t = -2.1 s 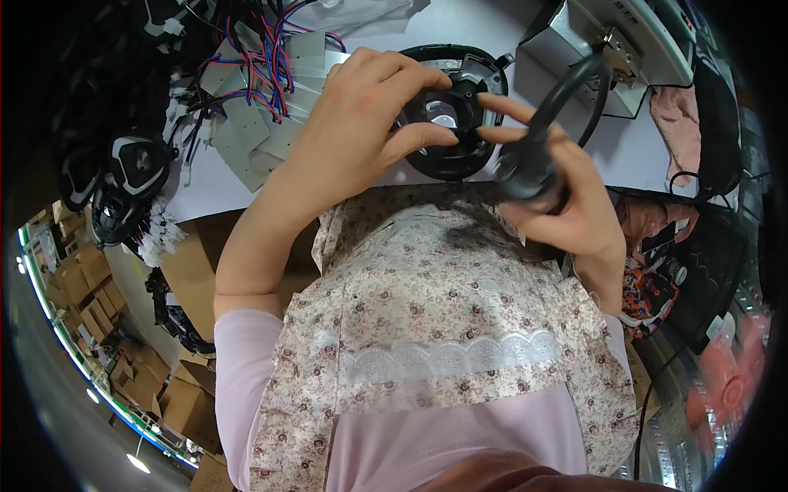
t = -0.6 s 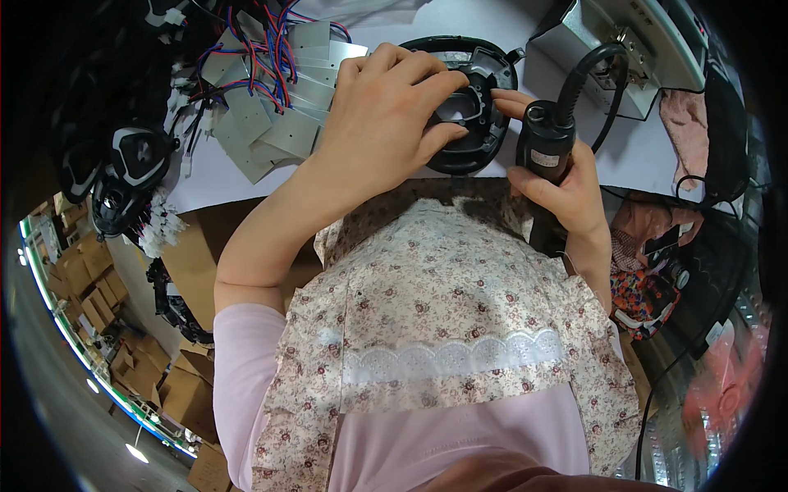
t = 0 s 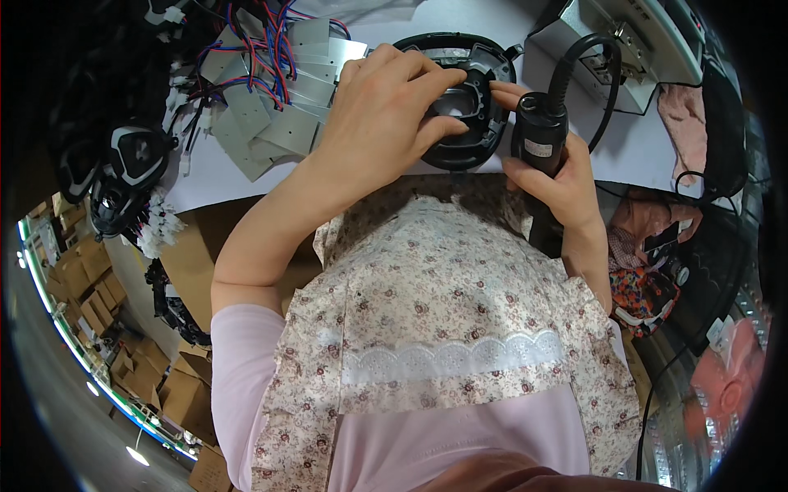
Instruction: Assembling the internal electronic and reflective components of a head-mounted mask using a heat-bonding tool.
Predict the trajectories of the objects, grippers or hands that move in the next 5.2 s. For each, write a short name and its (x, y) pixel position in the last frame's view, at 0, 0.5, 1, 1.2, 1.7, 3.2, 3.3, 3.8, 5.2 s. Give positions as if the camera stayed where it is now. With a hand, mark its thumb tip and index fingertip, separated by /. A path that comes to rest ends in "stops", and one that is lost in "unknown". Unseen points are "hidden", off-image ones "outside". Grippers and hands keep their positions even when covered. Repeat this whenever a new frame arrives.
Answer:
black electric screwdriver: (538, 154) (535, 155) (534, 151) (545, 152) (548, 165) (458, 87) (449, 88) (510, 101) (744, 188)
wired silver LED plate: hidden hidden hidden hidden hidden (333, 50) (334, 53) (371, 32) (428, 33)
left hand: (452, 126)/(457, 74) (451, 128)/(436, 80) (453, 128)/(441, 79) (433, 112)/(407, 68) (265, 99)/(231, 63) (227, 13)/(227, 26) outside/(223, 22) (295, 2)/outside (401, 76)/(389, 18)
right hand: (506, 166)/(500, 101) (504, 169)/(498, 102) (502, 164)/(495, 101) (514, 167)/(501, 100) (525, 182)/(495, 89) (439, 89)/(381, 44) (418, 88)/(367, 44) (501, 113)/(427, 32) unknown

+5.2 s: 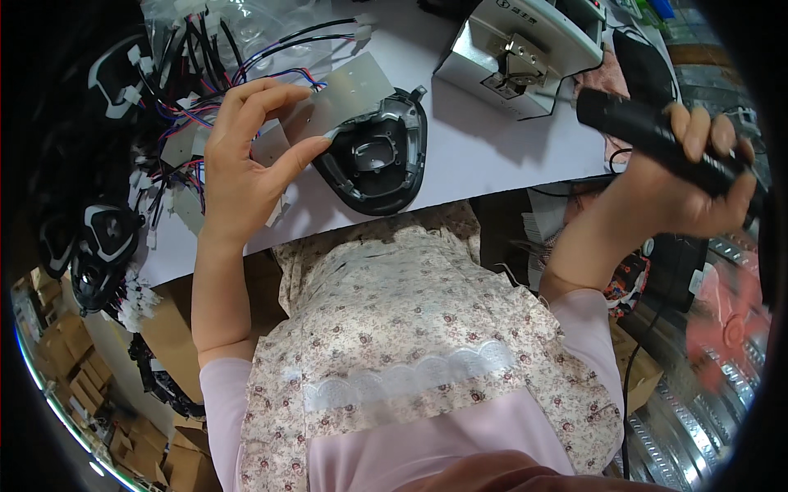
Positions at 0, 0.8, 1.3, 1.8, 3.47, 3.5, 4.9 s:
black electric screwdriver: (665, 141) (598, 63) (574, 64) (456, 74) (609, 44) (609, 48) (312, 99)
black mask housing: (373, 151) (373, 151) (373, 151) (384, 161) (383, 158) (384, 157) (393, 156)
wired silver LED plate: (337, 98) (326, 106) (350, 104) (372, 135) stops
left hand: (322, 141)/(304, 92) (305, 144)/(293, 102) (334, 137)/(328, 96) (350, 167)/(350, 132) (341, 171)/(333, 118) (342, 171)/(332, 117) (344, 160)/(335, 117)
right hand: (750, 195)/(746, 147) (659, 23)/outside (684, 42)/outside outside outside outside (254, 39)/(267, 19)

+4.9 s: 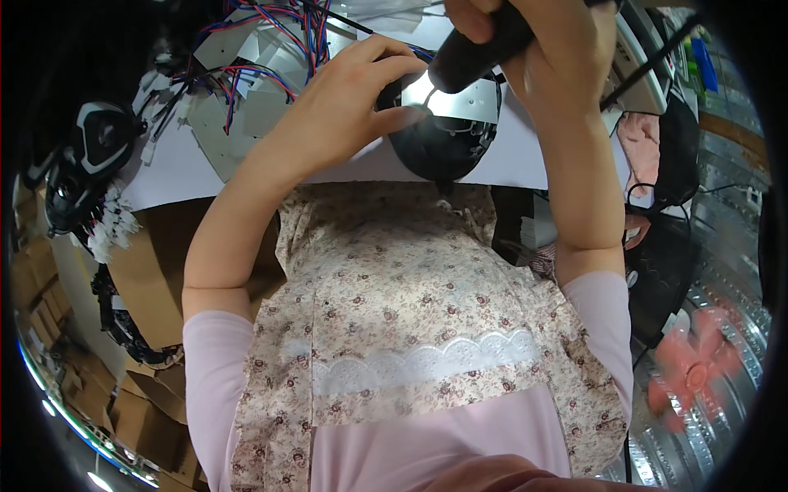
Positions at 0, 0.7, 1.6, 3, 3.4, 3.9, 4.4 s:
black electric screwdriver: (499, 34) (477, 61) (500, 64) (575, 44) (560, 40) (670, 177) (606, 190)
black mask housing: (446, 127) (451, 133) (437, 157) (446, 170) (445, 172) (447, 160) (442, 156)
wired silver LED plate: (451, 98) (454, 102) (445, 127) (454, 140) (455, 142) (451, 133) (445, 131)
left hand: (415, 112)/(420, 67) (408, 118)/(427, 73) (388, 137)/(411, 104) (418, 157)/(424, 106) (415, 161)/(424, 111) (421, 205)/(421, 189) (414, 199)/(421, 181)
right hand: outside outside outside (539, 61)/(480, 8) (519, 42)/outside (746, 235)/(749, 192) (626, 172)/(614, 141)

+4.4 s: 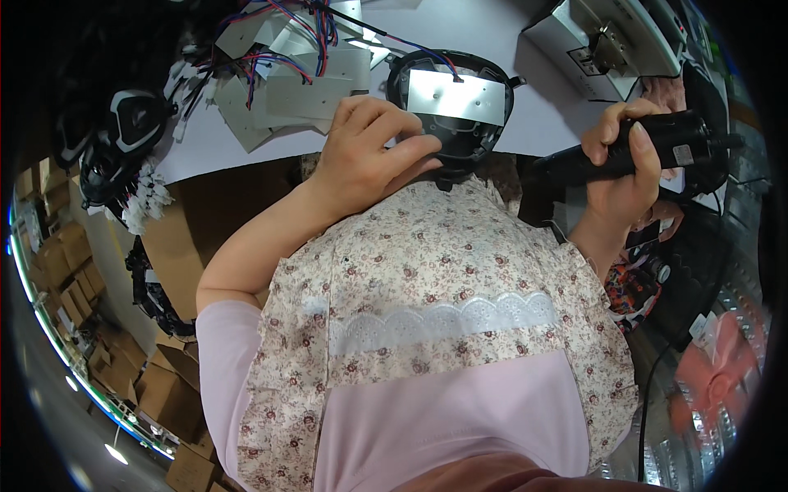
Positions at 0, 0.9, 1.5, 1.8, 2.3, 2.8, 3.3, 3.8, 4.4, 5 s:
black electric screwdriver: (622, 153) (628, 136) (574, 82) (464, 67) (477, 45) (403, 43) outside outside outside outside
black mask housing: (453, 121) (356, 17) (156, 129) (350, 85) (137, 270) (302, 171) hidden hidden hidden hidden
wired silver LED plate: (457, 97) (246, 93) (125, 130) (333, 62) hidden hidden hidden hidden hidden hidden
black mask housing: (137, 121) (137, 121) (137, 121) (137, 121) (137, 121) (137, 121) (143, 107) (143, 105) (132, 88) (282, 17)
left hand: (429, 165)/(434, 145) (278, 71)/(282, 38) (179, 181)/(164, 184) (347, 142)/(338, 143) (148, 292)/(140, 280) (314, 188)/(310, 186) (177, 109)/(144, 116) (186, 110)/(170, 107) (141, 110)/(137, 108) (174, 44)/(191, 24)
right hand: (641, 133)/(627, 102) (644, 122)/(635, 93) (571, 54)/(559, 33) (410, 82)/(425, 57) (437, 32)/(415, 6) (353, 51)/(348, 13) outside outside outside outside

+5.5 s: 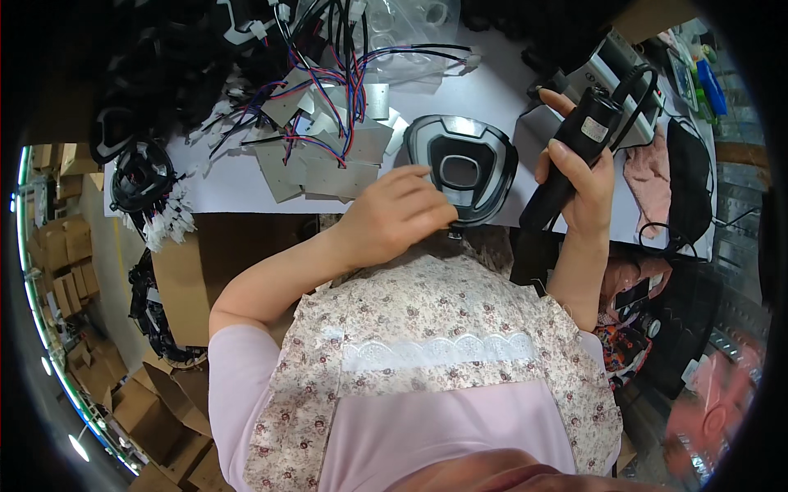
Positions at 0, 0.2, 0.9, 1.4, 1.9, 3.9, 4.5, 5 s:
black electric screwdriver: (571, 157) (590, 166) (534, 150) (559, 154) (568, 156) (570, 169) (570, 169) (551, 203)
black mask housing: (458, 170) (453, 138) (459, 189) (469, 185) stops
black lens retaining ring: hidden hidden (494, 108) (517, 106) (532, 106) (532, 117) (530, 116) (500, 135)
clear plastic lens: hidden hidden hidden hidden (389, 44) (467, 194) (465, 197) (462, 168)
left hand: (438, 224)/(447, 214) (401, 168)/(409, 151) (381, 39)/(374, 32) (380, 51)/(389, 38) (387, 40)/(397, 26) (462, 182)/(455, 171) (461, 193)/(457, 181) (498, 158)/(493, 126)
right hand: (554, 145)/(553, 99) (576, 153)/(582, 100) (512, 142)/(503, 109) (541, 148)/(531, 114) (553, 146)/(541, 111) (554, 159)/(544, 124) (553, 163)/(538, 124) (522, 223)/(506, 164)

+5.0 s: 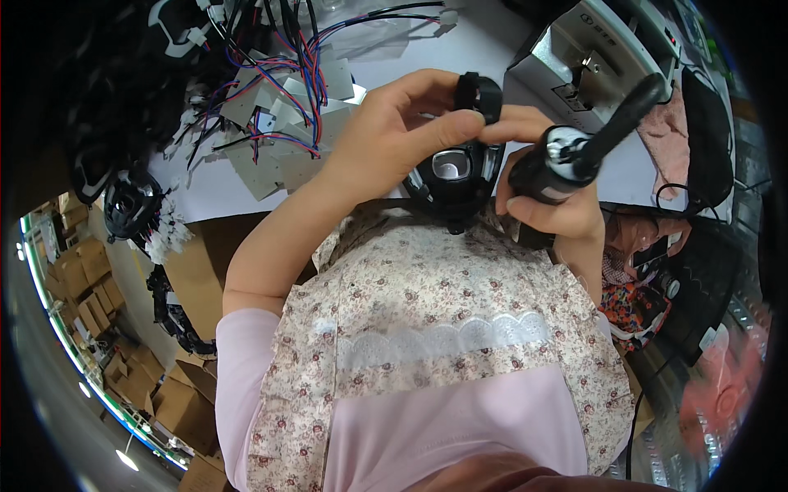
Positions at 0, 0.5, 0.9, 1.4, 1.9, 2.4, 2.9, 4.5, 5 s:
black electric screwdriver: (548, 178) (544, 190) (548, 190) (532, 177) (522, 155) (539, 164) (520, 170) (613, 183) (704, 141)
black mask housing: (453, 170) (453, 170) (453, 170) (455, 162) (447, 142) (435, 139) (438, 136) (438, 127) (438, 127)
black lens retaining ring: (478, 98) (469, 126) (459, 153) (459, 162) (452, 141) (435, 139) (440, 137) (443, 128) (443, 128)
wired silver LED plate: (308, 169) (308, 169) (308, 169) (308, 169) (308, 169) (308, 169) (308, 169) (319, 155) (389, 74)
left hand: (477, 128)/(471, 86) (460, 189)/(464, 87) (455, 191)/(472, 121) (441, 184)/(459, 139) (441, 164)/(457, 119) (434, 164)/(434, 108) (426, 165)/(412, 104) (309, 185)/(303, 138) (364, 125)/(355, 67)
right hand: (513, 204)/(491, 132) (511, 229)/(473, 147) (527, 223)/(502, 179) (507, 185)/(494, 139) (495, 149)/(482, 113) (512, 161)/(505, 121) (490, 170)/(487, 130) (610, 189)/(604, 130) unknown

